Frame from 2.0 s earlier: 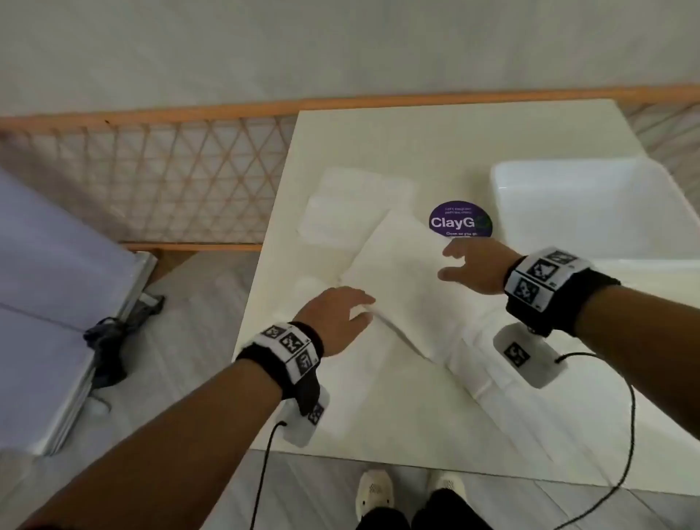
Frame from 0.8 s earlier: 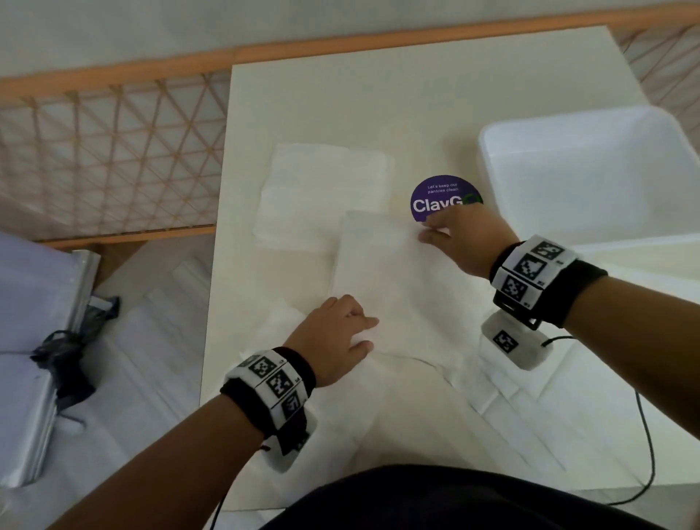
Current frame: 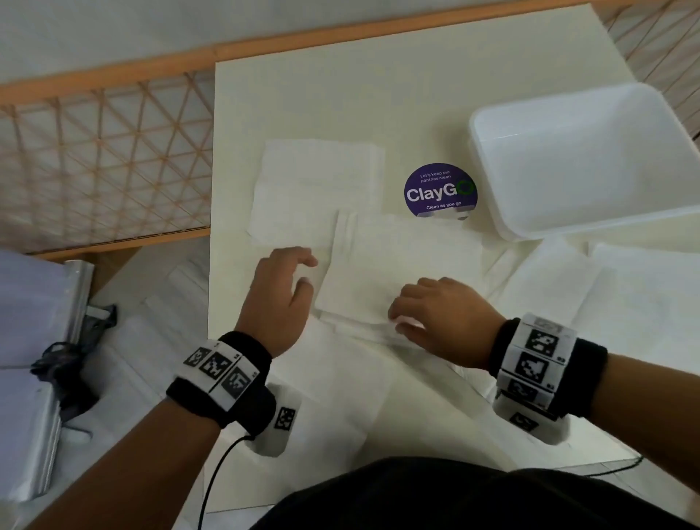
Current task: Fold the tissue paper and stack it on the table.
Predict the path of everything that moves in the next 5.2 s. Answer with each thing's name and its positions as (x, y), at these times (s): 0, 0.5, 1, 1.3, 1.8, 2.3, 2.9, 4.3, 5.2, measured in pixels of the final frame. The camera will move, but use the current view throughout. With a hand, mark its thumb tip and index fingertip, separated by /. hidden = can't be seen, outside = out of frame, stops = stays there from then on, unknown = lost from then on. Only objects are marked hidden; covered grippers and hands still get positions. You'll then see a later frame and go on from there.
white tissue sheet: (399, 268) (408, 273) (408, 249) (409, 248) (405, 249) (407, 247) (401, 217) (415, 179) (415, 179)
white tissue sheet: hidden hidden hidden hidden hidden hidden (392, 314) (386, 295) (396, 283)
left hand: (303, 279)/(316, 263) (382, 310)/(384, 266) (352, 308)/(338, 259) (356, 272)/(347, 255) (352, 277)/(345, 264) (357, 272)/(350, 271) (348, 270)/(337, 270) (340, 286)/(333, 287) (358, 302)/(366, 285)
right hand: (396, 328)/(391, 320) (392, 320)/(396, 272) (416, 310)/(431, 263) (419, 283)/(422, 265) (425, 283)/(427, 277) (427, 272)/(426, 273) (439, 213)/(439, 224) (410, 249)/(404, 233) (409, 352)/(408, 351)

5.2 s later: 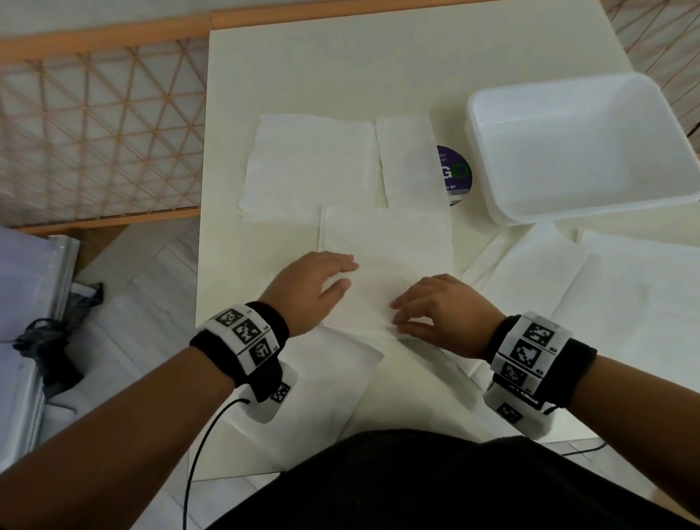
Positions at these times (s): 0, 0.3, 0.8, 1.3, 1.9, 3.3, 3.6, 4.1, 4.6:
white tissue sheet: (387, 260) (387, 247) (386, 246) (386, 239) (404, 238) (413, 159) stops
white tissue sheet: hidden hidden hidden hidden (358, 283) (365, 242) (380, 260) (382, 242) (381, 249)
left hand: (348, 278)/(357, 263) (370, 305)/(376, 263) (347, 320)/(341, 262) (342, 225)/(343, 205) (330, 228)/(334, 223) (328, 271)/(340, 265) (335, 318)/(343, 296) (366, 301)/(370, 256) (335, 311)/(322, 256)
right hand: (398, 330)/(397, 329) (394, 297)/(384, 274) (416, 331)/(426, 264) (382, 289)/(379, 255) (415, 195)/(416, 203) (389, 235)/(384, 223) (401, 282)/(395, 268) (375, 311)/(379, 256) (403, 313)/(419, 251)

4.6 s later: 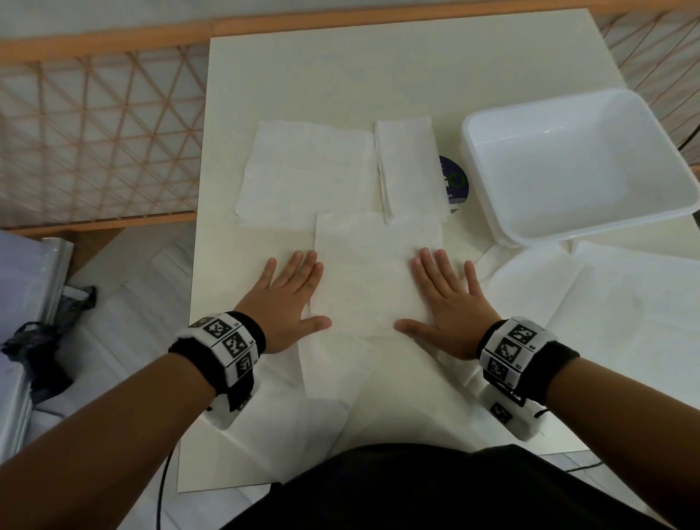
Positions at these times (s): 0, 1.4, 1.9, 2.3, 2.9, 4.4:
white tissue sheet: (377, 257) (396, 180) (407, 159) (409, 160) (415, 161) (415, 161)
white tissue sheet: hidden (371, 281) (375, 269) (373, 271) (368, 279) (374, 244)
left hand: (330, 318)/(318, 262) (339, 226)/(331, 217) (332, 225)/(340, 209) (333, 227)/(323, 245) (332, 231)/(333, 224) (371, 296)/(370, 253)
right hand: (399, 321)/(415, 258) (417, 145)/(421, 158) (431, 132)/(434, 131) (414, 138)/(443, 119) (364, 236)/(373, 231) (377, 296)/(382, 248)

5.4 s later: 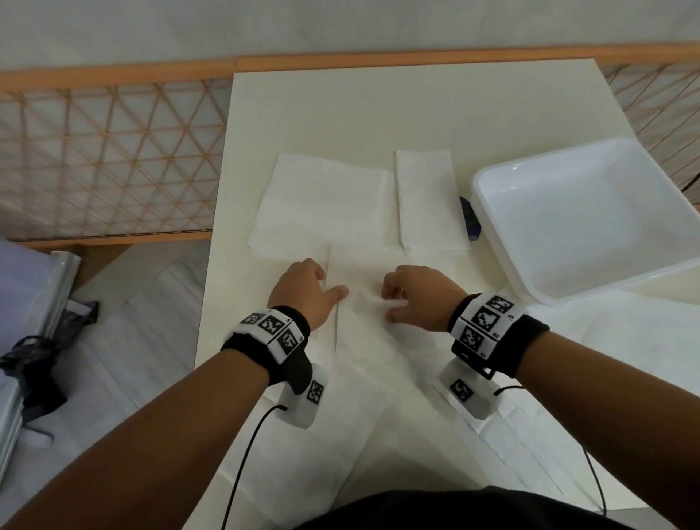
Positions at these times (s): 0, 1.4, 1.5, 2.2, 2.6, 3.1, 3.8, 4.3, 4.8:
white tissue sheet: (392, 279) (423, 194) (427, 198) (427, 198) (427, 198) (427, 198) (427, 198) (427, 198) hidden
white tissue sheet: hidden (380, 311) (377, 315) (391, 287) (397, 313) (393, 310) (381, 317) (382, 317) (420, 199)
white tissue sheet: (306, 437) (306, 437) (306, 437) (306, 437) (306, 437) (306, 437) (306, 437) (320, 418) (359, 367)
left hand: (345, 284)/(322, 275) (340, 282)/(331, 276) (341, 284)/(334, 287) (369, 343)/(368, 317) (361, 359)/(353, 352) (390, 322)/(388, 278) (326, 330)/(312, 275) (309, 366)/(279, 328) (340, 312)/(322, 287)
right hand: (385, 313)/(387, 300) (392, 202)/(404, 167) (356, 249)/(357, 207) (398, 245)/(388, 238) (387, 339)/(375, 329) (387, 324)/(390, 278) (395, 300)/(391, 267) (388, 303)/(391, 282) (435, 188)/(438, 186)

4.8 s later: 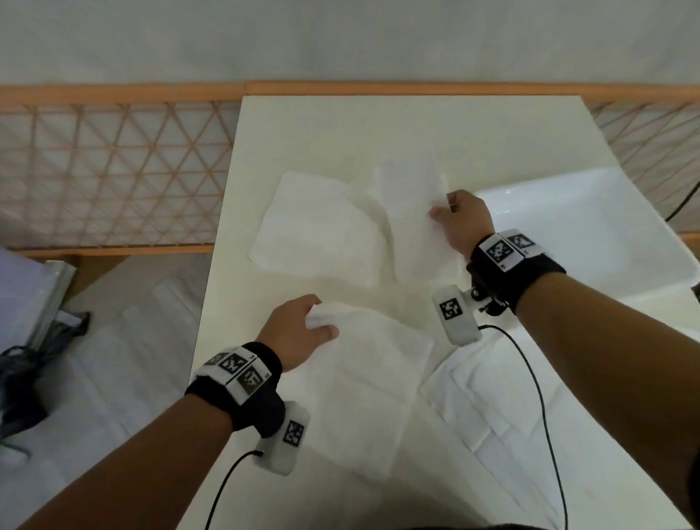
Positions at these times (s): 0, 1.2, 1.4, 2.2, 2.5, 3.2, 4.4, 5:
white tissue sheet: (355, 382) (363, 356) (365, 342) (364, 346) (366, 327) (361, 328) (415, 211) (422, 221)
left hand: (339, 325)/(321, 301) (326, 330)/(312, 319) (314, 350)/(303, 331) (297, 358)/(307, 339) (359, 374)/(354, 328) (339, 393)/(316, 331) (319, 312)/(320, 305) (326, 298)/(328, 294)
right hand: (433, 209)/(436, 206) (370, 302)/(370, 290) (374, 284)/(378, 277) (362, 399)/(365, 382) (359, 387)/(361, 334) (366, 358)/(370, 332) (437, 201)/(445, 195) (342, 285)/(341, 253)

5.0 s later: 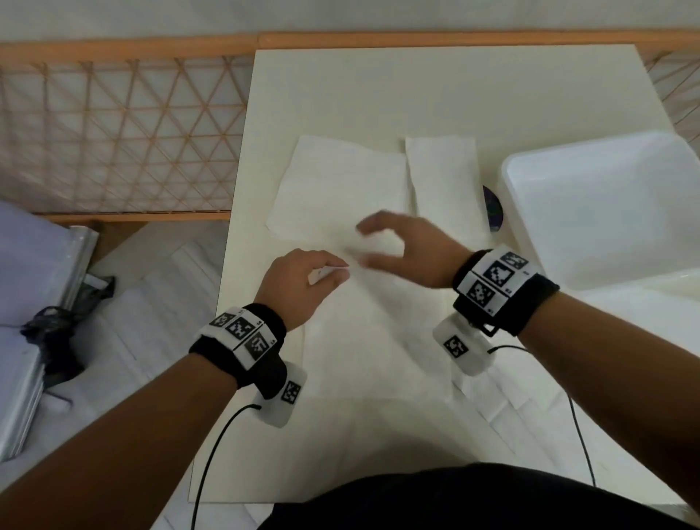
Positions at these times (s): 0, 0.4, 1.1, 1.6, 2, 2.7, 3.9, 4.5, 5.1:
white tissue sheet: (375, 333) (365, 324) (385, 309) (379, 286) (378, 281) (393, 300) (440, 176) (437, 190) (437, 190)
white tissue sheet: hidden hidden hidden hidden hidden hidden (375, 327) (363, 335) (338, 351)
left hand: (345, 270)/(347, 266) (335, 273)/(338, 265) (301, 326)/(323, 317) (358, 329)/(365, 288) (329, 340)/(324, 283) (364, 282)/(372, 252) (335, 308)/(326, 268) (328, 293)/(324, 285) (306, 325)/(286, 294)
right hand: (362, 257)/(361, 224) (368, 269)/(371, 265) (364, 365)/(355, 342) (358, 341)/(370, 296) (378, 352)/(407, 292) (392, 325)/(375, 305) (453, 169)/(461, 175) (349, 260)/(359, 215) (358, 320)/(347, 319)

